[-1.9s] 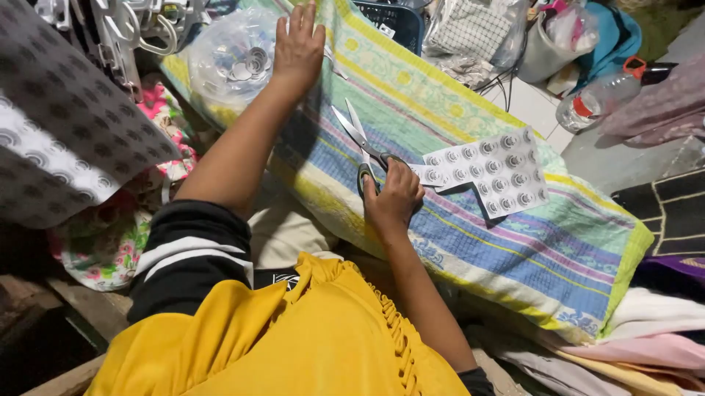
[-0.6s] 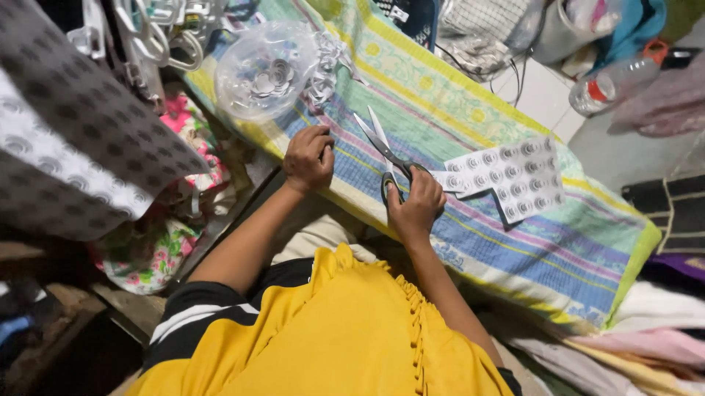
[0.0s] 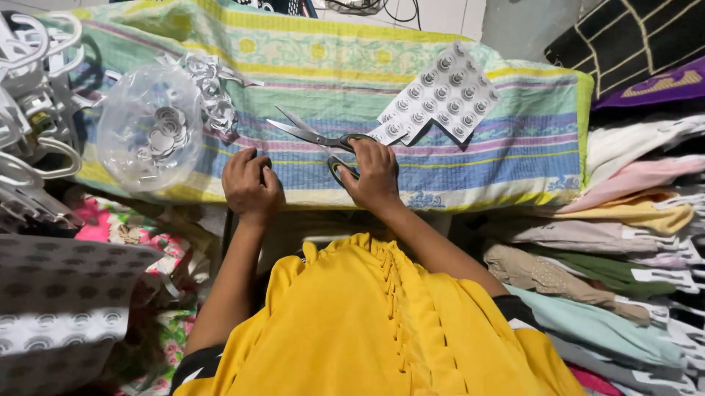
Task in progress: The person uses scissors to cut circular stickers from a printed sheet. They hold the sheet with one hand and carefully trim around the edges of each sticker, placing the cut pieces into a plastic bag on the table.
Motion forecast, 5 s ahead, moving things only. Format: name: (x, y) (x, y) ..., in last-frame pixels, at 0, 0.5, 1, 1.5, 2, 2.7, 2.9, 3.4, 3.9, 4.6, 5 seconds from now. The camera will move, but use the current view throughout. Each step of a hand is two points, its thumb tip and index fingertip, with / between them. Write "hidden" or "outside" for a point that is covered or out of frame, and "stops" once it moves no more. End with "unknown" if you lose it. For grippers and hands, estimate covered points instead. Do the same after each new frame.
black-handled scissors: (328, 143) (357, 180) (402, 173) (414, 175) (380, 189) (353, 186) (355, 194) (342, 182) stops
white sticker with round logo: (380, 135) (380, 135) (366, 133) (353, 130) (327, 140) (281, 115) (280, 117) (286, 136) (289, 142) (296, 140) (299, 141)
white sticker with round logo: (394, 130) (394, 130) (383, 129) (371, 128) (349, 136) (307, 111) (311, 109) (319, 134) (319, 138) (324, 135) (326, 136)
left hand: (265, 168)/(266, 160) (292, 170)/(282, 155) (375, 154)/(372, 141) (363, 154)/(354, 128) (334, 148)/(334, 142) (301, 125)/(304, 129) (300, 125)/(301, 131) (305, 140)/(305, 147) (311, 143)/(308, 151) stops
right hand: (339, 167)/(351, 141) (373, 208)/(384, 188) (402, 204)/(429, 187) (418, 200)/(414, 196) (371, 222)/(367, 215) (355, 216)/(350, 209) (361, 231)/(356, 215) (350, 221)/(343, 208) stops

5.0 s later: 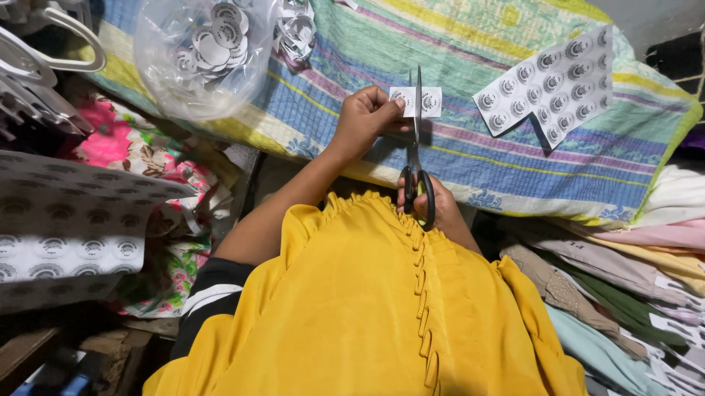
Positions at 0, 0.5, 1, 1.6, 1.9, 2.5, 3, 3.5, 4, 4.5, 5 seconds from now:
black-handled scissors: (414, 153) (414, 153) (415, 154) (447, 147) (447, 142) (439, 153) (425, 155) (412, 147) stops
white sticker with round logo: (402, 101) (402, 101) (403, 103) (360, 74) (311, 78) stops
white sticker with round logo: (430, 101) (430, 102) (429, 101) (424, 96) (424, 96) (423, 99) (411, 83) (403, 97) (408, 105) stops
left hand: (402, 101)/(394, 113) (403, 101)/(395, 112) (403, 102)/(396, 113) (357, 84)/(347, 87) (319, 93)/(298, 86) (416, 99)/(404, 87) (405, 90)/(396, 75) (406, 101)/(399, 106) (405, 109)/(400, 116) stops
right hand: (412, 197)/(398, 179) (412, 195)/(399, 179) (412, 193)/(404, 182) (445, 197)/(423, 174) (451, 189)/(417, 169) (441, 205)/(411, 182) (424, 220)/(398, 183) (417, 217)/(384, 175) (422, 212)/(387, 175) (418, 206)/(388, 172) (416, 205)/(390, 172)

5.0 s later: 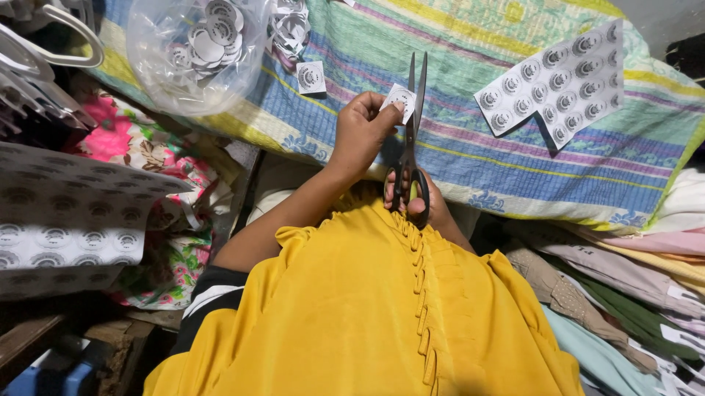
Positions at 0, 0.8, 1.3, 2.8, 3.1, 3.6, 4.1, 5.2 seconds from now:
black-handled scissors: (410, 144) (406, 147) (404, 150) (404, 152) stops
white sticker with round logo: (399, 103) (392, 103) (389, 104) (383, 98) (389, 103) (390, 108) (386, 107) (381, 103)
right hand: (411, 206)/(388, 172) (406, 210)/(388, 177) (407, 211)/(389, 181) (405, 216)/(393, 186) (409, 225)/(391, 187) (408, 217)/(388, 187) stops

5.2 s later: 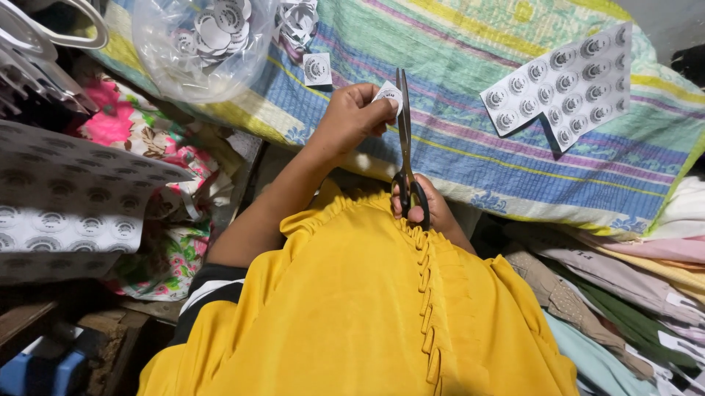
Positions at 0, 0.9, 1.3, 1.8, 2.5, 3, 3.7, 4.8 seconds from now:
left hand: (395, 107)/(388, 114) (397, 117)/(393, 119) (393, 117)/(391, 118) (388, 120)/(384, 120) (392, 111)/(387, 113) (403, 111)/(398, 113) (389, 119)/(388, 121) (392, 124)/(389, 123)

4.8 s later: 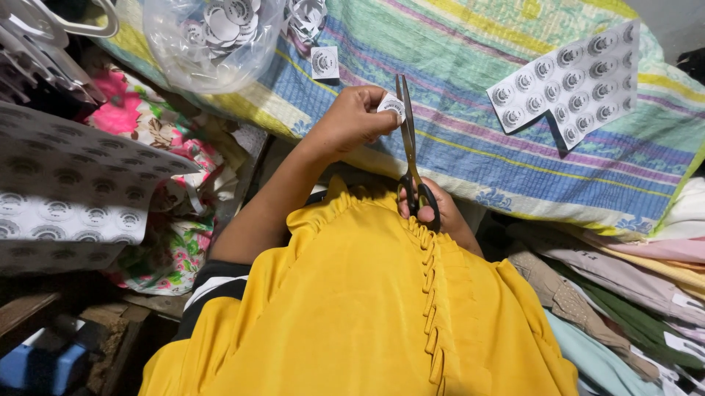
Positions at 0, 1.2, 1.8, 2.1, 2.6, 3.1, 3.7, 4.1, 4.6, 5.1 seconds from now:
left hand: (393, 123)/(390, 121) (402, 116)/(397, 119) (403, 116)/(398, 121) (403, 117)/(398, 121) (399, 120)/(393, 121) (407, 114)/(400, 116) (407, 120)/(400, 123) (403, 122)/(399, 125) (394, 125)/(388, 128) (402, 119)/(396, 123)

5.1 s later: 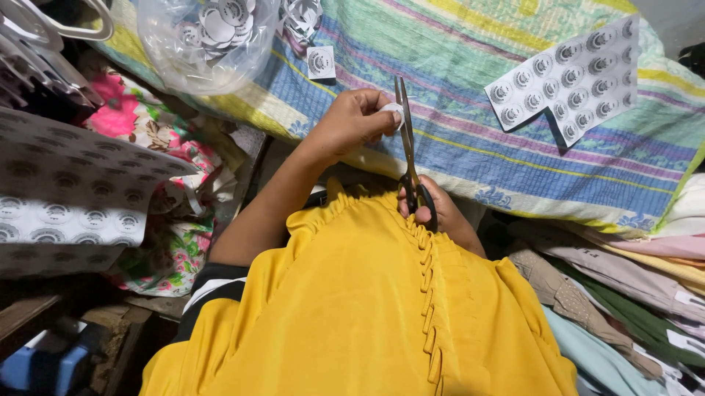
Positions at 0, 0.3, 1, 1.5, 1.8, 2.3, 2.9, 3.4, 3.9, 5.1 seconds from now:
black-handled scissors: (410, 158) (413, 157) (408, 161) (408, 160) (413, 158) (411, 160) (409, 162) (411, 161) (467, 88) (446, 85)
white sticker with round logo: (392, 114) (400, 113) (389, 120) (389, 119) (396, 113) (391, 115) (388, 117) (386, 118) (341, 66) hidden
left hand: (397, 121)/(391, 124) (408, 117)/(401, 122) (394, 126)/(388, 127) (393, 126)/(388, 127) (404, 119)/(399, 123) (393, 123)/(390, 124) (392, 126)/(387, 128) (390, 126)/(387, 128) (339, 75)/(336, 41) (349, 104)/(358, 112)
right hand: (419, 217)/(398, 188) (420, 219)/(398, 188) (423, 217)/(395, 190) (421, 213)/(396, 187) (421, 216)/(396, 188) (424, 214)/(396, 187) (423, 216)/(398, 192) (420, 211)/(400, 188) (443, 132)/(464, 108) (440, 120)/(461, 102)

